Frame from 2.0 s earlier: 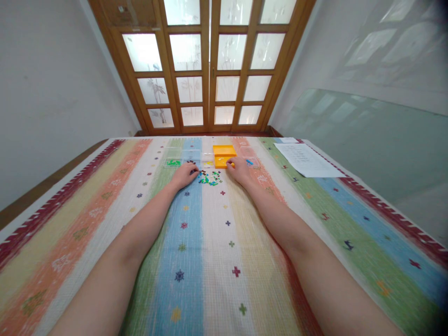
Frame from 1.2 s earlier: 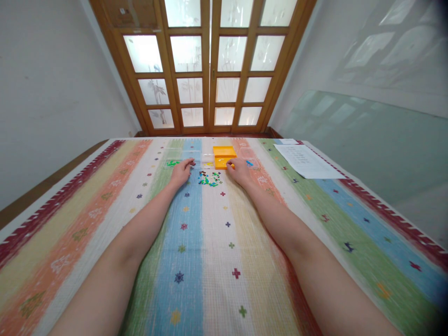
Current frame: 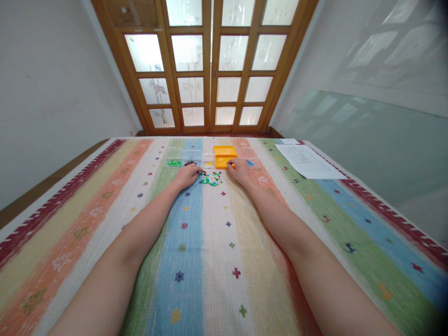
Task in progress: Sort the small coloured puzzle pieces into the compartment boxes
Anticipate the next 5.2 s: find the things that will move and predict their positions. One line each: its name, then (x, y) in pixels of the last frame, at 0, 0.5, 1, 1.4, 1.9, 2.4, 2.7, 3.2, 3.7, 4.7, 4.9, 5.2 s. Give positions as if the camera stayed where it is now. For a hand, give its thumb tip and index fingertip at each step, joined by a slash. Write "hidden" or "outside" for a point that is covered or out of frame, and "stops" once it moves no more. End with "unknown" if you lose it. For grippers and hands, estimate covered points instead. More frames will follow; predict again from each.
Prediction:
small dark brown puzzle piece: (202, 172) (198, 172) (194, 164) (193, 163) hidden hidden hidden hidden hidden hidden hidden hidden
small dark brown puzzle piece: hidden hidden hidden hidden hidden hidden hidden (202, 175) (199, 172) (197, 167) (192, 164) (188, 161)
left hand: (198, 174)/(204, 172) (198, 175)/(199, 176) (193, 168)/(195, 167) (192, 166)/(196, 163) (196, 171)/(200, 170) (200, 183)/(203, 182) (200, 182)/(203, 181) (200, 177)/(205, 176) (199, 175)/(202, 174) (197, 169)/(198, 168) (193, 166)/(194, 166) (188, 162)/(191, 161)
right hand: (229, 165)/(227, 166) (229, 165)/(227, 166) (229, 165)/(227, 166) (229, 165)/(227, 166) (229, 165)/(227, 166) (228, 165)/(226, 166) (228, 165)/(226, 166) (229, 165)/(226, 166) (229, 165)/(226, 166) (229, 165)/(226, 166) (227, 166)/(225, 167) (220, 170)/(219, 171)

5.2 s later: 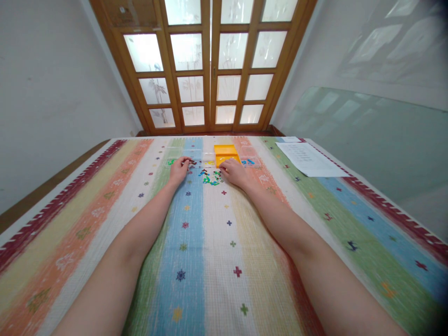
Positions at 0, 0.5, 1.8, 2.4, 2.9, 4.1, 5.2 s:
small green puzzle piece: hidden hidden hidden (204, 175) (204, 172) (174, 159) hidden
small blue puzzle piece: hidden hidden hidden hidden (212, 178) (215, 172) (244, 162)
left hand: (189, 161)/(191, 160) (204, 179)/(205, 178) (202, 179)/(205, 179) (203, 177)/(205, 177) (201, 173)/(205, 174) (172, 161)/(176, 157) (197, 172)/(200, 172)
right hand: (221, 169)/(219, 170) (219, 171)/(217, 172) (216, 181)/(215, 182) (215, 181)/(213, 181) (215, 181)/(212, 181) (216, 173)/(215, 174) (249, 157)/(248, 158)

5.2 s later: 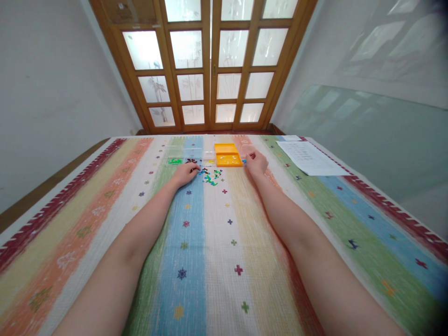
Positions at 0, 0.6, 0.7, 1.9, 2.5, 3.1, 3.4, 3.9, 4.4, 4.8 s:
left hand: (197, 171)/(201, 171) (204, 178)/(206, 178) (204, 177)/(207, 176) (202, 176)/(205, 176) (203, 176)/(205, 177) (203, 176)/(204, 177) (203, 176)/(204, 177) (201, 177)/(205, 177) (205, 178)/(206, 178) (205, 178)/(207, 178)
right hand: (249, 156)/(248, 157) (231, 161)/(230, 162) (226, 164)/(224, 165) (221, 176)/(214, 177) (218, 176)/(216, 178) (222, 176)/(218, 176) (218, 180)/(213, 180) (216, 179)/(215, 180) (217, 174)/(216, 175) (217, 172)/(218, 173)

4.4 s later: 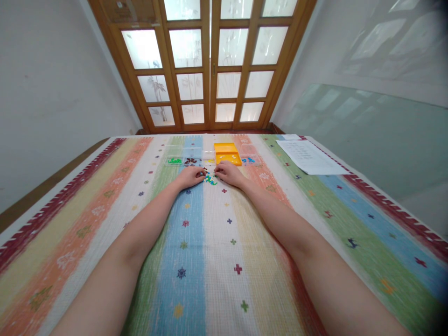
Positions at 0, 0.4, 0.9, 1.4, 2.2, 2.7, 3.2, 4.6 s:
small blue puzzle piece: hidden (216, 170) (217, 168) (233, 158) (237, 158) hidden hidden hidden
small green puzzle piece: hidden hidden hidden (203, 174) (179, 159) (173, 159) (174, 159) hidden
left hand: (204, 177)/(206, 177) (204, 177)/(206, 177) (202, 176)/(205, 177) (202, 176)/(204, 176) (180, 160)/(180, 160) (173, 160)/(174, 160) (173, 160)/(174, 160) (194, 167)/(197, 167)
right hand: (217, 173)/(216, 175) (217, 172)/(217, 173) (218, 170)/(218, 171) (233, 158)/(232, 159) (238, 157)/(237, 159) (231, 160)/(230, 162) (214, 179)/(213, 178) (216, 178)/(214, 177)

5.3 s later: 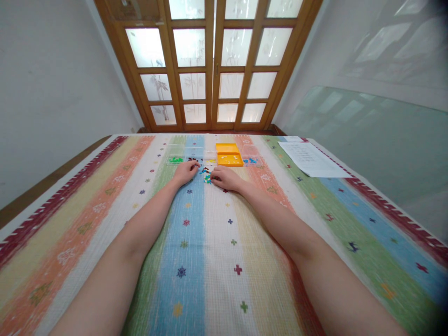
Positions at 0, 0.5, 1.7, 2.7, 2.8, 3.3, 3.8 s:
small green puzzle piece: hidden hidden hidden (223, 184) (224, 184) (199, 163) (177, 159)
left hand: (198, 168)/(200, 168) (199, 169)/(201, 169) (202, 172)/(205, 173) (222, 186)/(223, 186) (222, 186)/(223, 187) (199, 164)/(200, 163) (177, 160)/(176, 160)
right hand: (212, 181)/(212, 182) (220, 168)/(220, 169) (225, 170)/(223, 171) (227, 168)/(226, 168) (226, 168)/(224, 169) (220, 173)/(217, 174) (221, 172)/(217, 173)

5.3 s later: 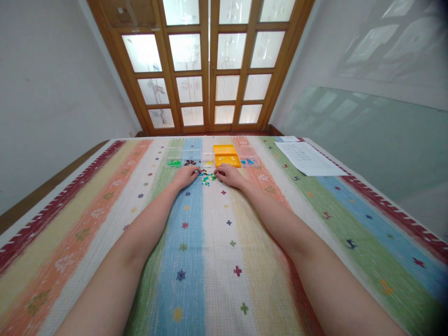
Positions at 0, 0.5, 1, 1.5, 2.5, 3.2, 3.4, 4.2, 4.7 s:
small dark brown puzzle piece: (199, 171) (198, 171) (189, 164) (187, 163) hidden hidden hidden hidden hidden
small green puzzle piece: hidden hidden hidden hidden hidden hidden (206, 175) (199, 167) (165, 156)
left hand: (198, 174)/(201, 173) (197, 174)/(200, 174) (187, 165)/(189, 165) (188, 165)/(188, 165) (204, 174)/(203, 174) (205, 178)/(208, 178) (205, 178)/(207, 177) (199, 169)/(200, 169) (167, 159)/(168, 158)

